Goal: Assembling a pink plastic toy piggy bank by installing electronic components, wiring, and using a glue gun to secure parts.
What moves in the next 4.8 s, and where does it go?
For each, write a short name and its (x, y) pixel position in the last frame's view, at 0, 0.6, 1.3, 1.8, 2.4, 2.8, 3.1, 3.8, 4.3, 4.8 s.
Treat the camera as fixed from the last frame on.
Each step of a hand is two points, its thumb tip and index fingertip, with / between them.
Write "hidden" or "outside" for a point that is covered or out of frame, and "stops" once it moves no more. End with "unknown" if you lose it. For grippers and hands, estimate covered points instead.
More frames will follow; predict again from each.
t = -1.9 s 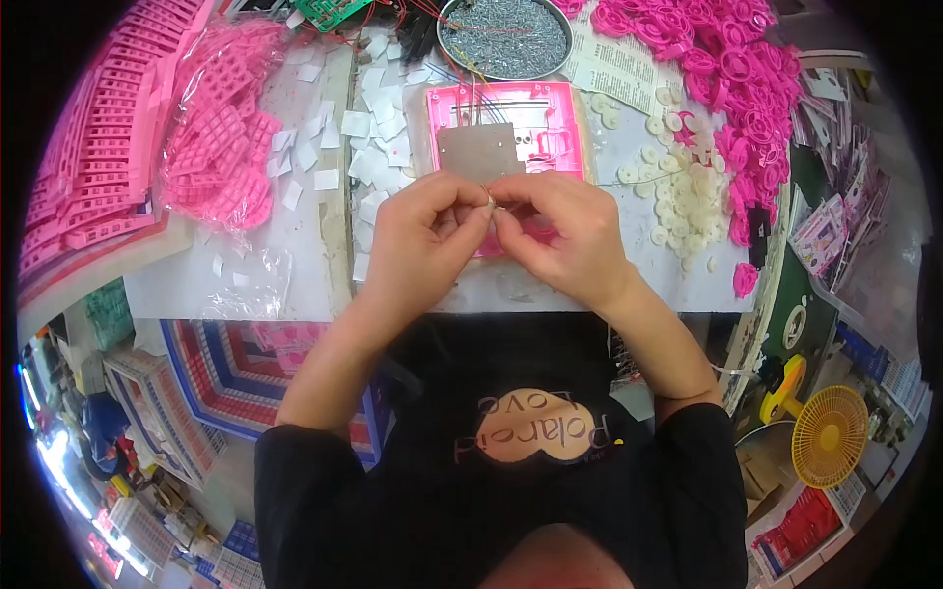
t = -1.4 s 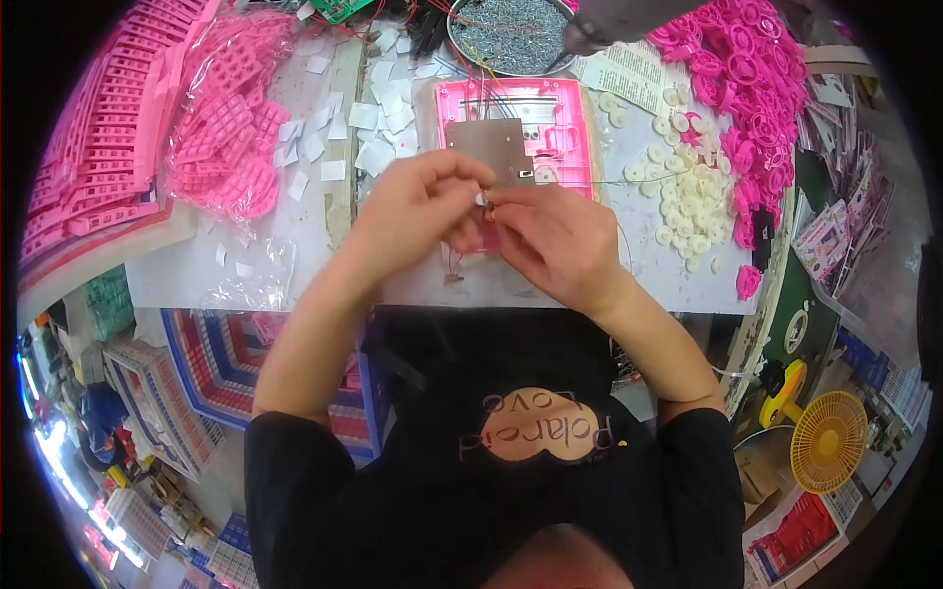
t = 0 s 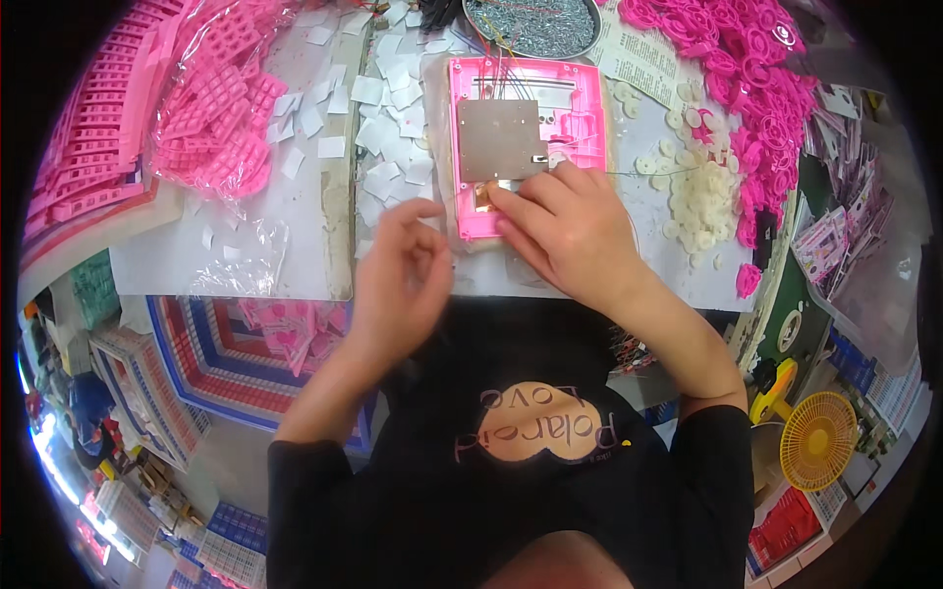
small switch with red wires: hidden (463, 168) (595, 183) (581, 215) (578, 230) (586, 234) stops
left hand: (449, 257)/(436, 213) (455, 174)/(470, 154) (464, 210)/(479, 189) (466, 244)/(482, 209) (523, 261)/(553, 237) (522, 264)/(570, 237) (527, 262)/(574, 235) (510, 103)/(500, 79) (507, 71)/(487, 70) (518, 87)/(513, 68)
right hand: (510, 229)/(493, 196) (515, 243)/(496, 210) (591, 203)/(584, 181) (581, 229)/(586, 215) (576, 239)/(577, 220) (581, 244)/(577, 212) (613, 272)/(590, 229) (523, 78)/(540, 77) (507, 157)/(488, 142) (565, 105)/(562, 85)

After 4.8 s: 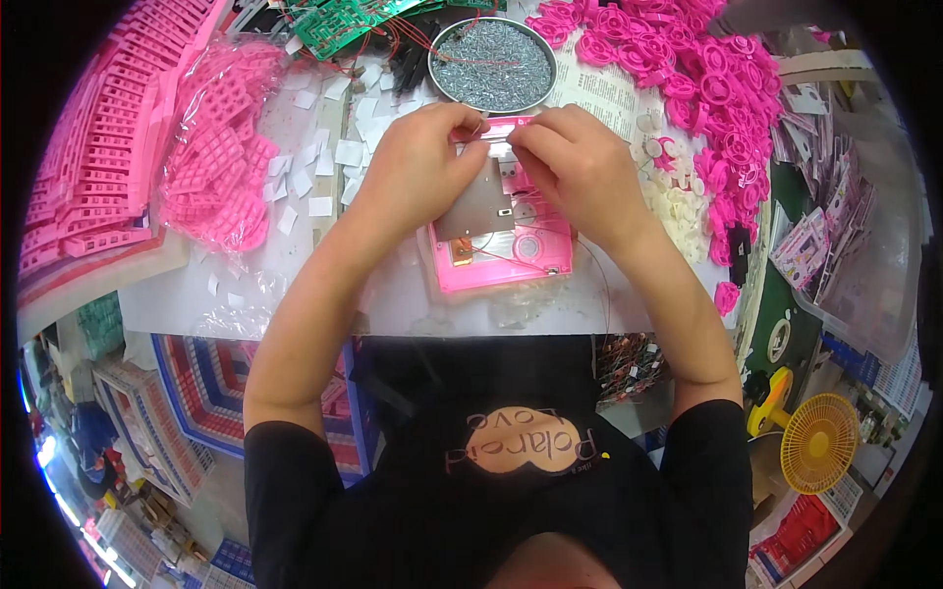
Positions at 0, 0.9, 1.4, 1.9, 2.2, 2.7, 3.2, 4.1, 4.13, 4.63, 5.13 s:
left hand: (481, 142)/(477, 123) (498, 178)/(496, 171) (493, 153)/(483, 141) (496, 151)/(491, 140) (494, 159)/(490, 143) (499, 142)/(492, 140) (448, 105)/(434, 96) (472, 148)/(472, 135) (471, 150)/(471, 136) (454, 181)/(458, 171) (457, 186)/(459, 177)
right hand: (524, 156)/(519, 138) (527, 200)/(528, 185) (517, 166)/(518, 157) (523, 173)/(524, 160) (529, 187)/(517, 175) (532, 196)/(513, 182) (525, 185)/(506, 163) (494, 153)/(486, 130) (493, 160)/(483, 135) outside outside

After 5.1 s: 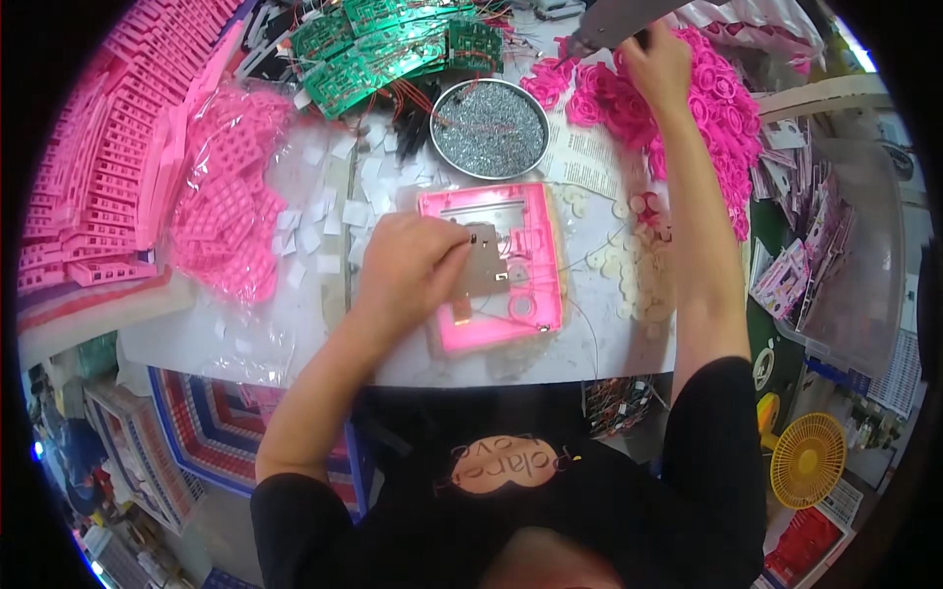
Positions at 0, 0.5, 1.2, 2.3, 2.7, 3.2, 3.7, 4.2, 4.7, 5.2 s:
black plastic roller mechanism: (639, 38) (504, 259) (486, 252) (471, 264) (468, 272) (488, 256) (488, 256) (488, 256) (485, 258) (480, 262)
gray electric screwdriver: (626, 15) (626, 15) (626, 15) (626, 15) (626, 15) (626, 15) (654, 58) (759, 324) (739, 266) (690, 228)
left hand: (460, 247)/(462, 239) (455, 232)/(455, 221) (453, 237)/(457, 227) (455, 239)/(449, 239) (459, 248)/(450, 245) (484, 132)/(478, 123) (483, 120)/(466, 120) (490, 310)/(496, 298) (470, 283)/(455, 251) (466, 289)/(461, 251)
right hand: (622, 34)/(635, 16) (537, 272)/(517, 231) (502, 275)/(493, 223) (509, 279)/(479, 244) (511, 281)/(483, 247) (789, 153)/(802, 139) (647, 62)/outside (629, 380)/(646, 282) (577, 289)/(575, 209) (488, 261)/(498, 206)

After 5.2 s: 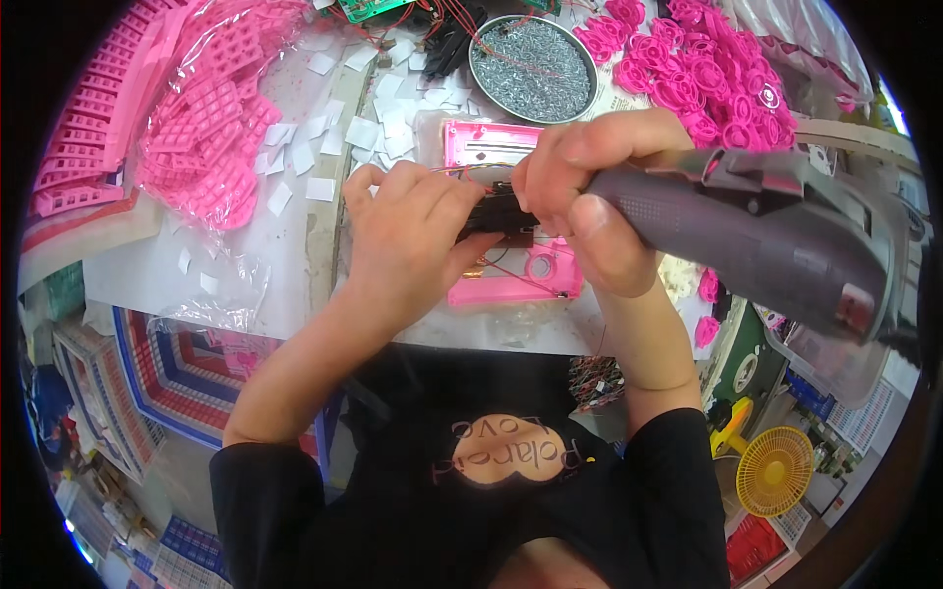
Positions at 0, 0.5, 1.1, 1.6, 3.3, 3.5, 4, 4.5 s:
pink plastic toy panel with brown circuit board: (511, 228) (511, 228) (511, 228) (516, 221) (521, 230) (512, 224) (499, 219) (224, 422)
black plastic roller mechanism: (498, 211) (513, 209) (515, 153) (510, 147) (547, 153) (533, 145) (531, 147) (214, 394)
gray electric screwdriver: (729, 221) (744, 159) (810, 143) (853, 135) (808, 195) (759, 126) (705, 62) (803, 93)
left hand: (478, 239)/(483, 194) (476, 241)/(481, 195) (482, 225)/(454, 144) (484, 219)/(488, 146) (556, 181)/(554, 158) (536, 168)/(533, 139) (526, 166)/(533, 135) (222, 413)/(211, 365)
right hand: (555, 207)/(574, 144) (582, 215)/(598, 41) (544, 129)/(542, 132) (542, 172)/(549, 142) (686, 143)/(722, 96) (645, 91)/(672, 64) (603, 77)/(591, 33) (670, 95)/(682, 88)

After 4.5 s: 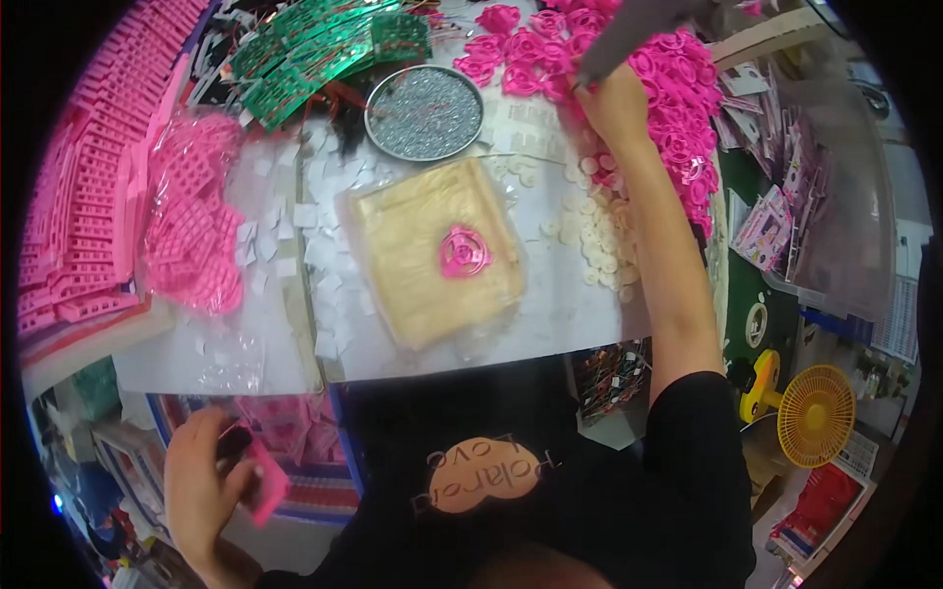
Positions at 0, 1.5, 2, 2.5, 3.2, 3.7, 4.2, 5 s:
pink plastic toy panel with brown circuit board: (259, 480) (286, 428) (286, 428) (282, 436) (254, 425) (327, 338) (429, 244) (444, 239)
black plastic roller mechanism: (233, 442) hidden hidden hidden (211, 465) (263, 330) (408, 189) (419, 187)
small orange circuit board with wires: hidden hidden hidden hidden hidden (329, 424) (420, 302) hidden
pink plastic dial knob: (578, 100) hidden hidden hidden hidden (537, 136) stops
left hand: (244, 459)/(228, 419) (316, 418)/(315, 423) (296, 416)/(295, 425) (295, 428)/(284, 435) (239, 480)/(232, 479) (306, 412)/(266, 350) (406, 295)/(350, 231) (467, 275)/(475, 239)
right hand: (566, 81)/(576, 69) (233, 386)/(189, 385) (223, 369)/(169, 370) (225, 370)/(169, 369) (179, 432)/(163, 388) (407, 428)/(382, 382) (488, 264)/(481, 193) (485, 358)/(467, 345)

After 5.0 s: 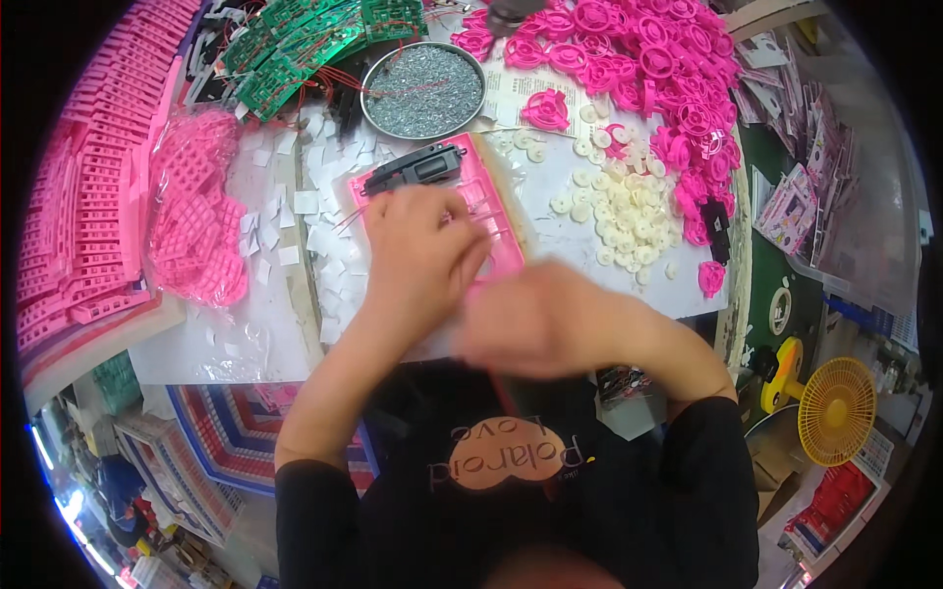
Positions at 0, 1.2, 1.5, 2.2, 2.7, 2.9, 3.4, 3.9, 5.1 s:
gray electric screwdriver: (513, 10) (513, 10) (513, 10) outside (734, 15) (680, 23) (683, 73) (698, 254) (713, 63)
small white plastic disc: hidden (574, 205) (485, 229) (477, 231) (472, 233) stops
left hand: (473, 259)/(479, 221) (467, 220)/(458, 219) (434, 240)/(424, 230) (431, 245)/(428, 232) (432, 101)/(422, 103) (433, 97)/(418, 102) (434, 125)/(428, 124) (476, 277)/(474, 272) (433, 198)/(423, 155)
right hand: (486, 349)/(468, 334) (522, 197)/(520, 184) (494, 221)/(494, 212) (479, 224)/(476, 200) (747, 4)/outside outside (554, 108)/(522, 7) (518, 299)/(521, 192) (587, 108)/(551, 16)

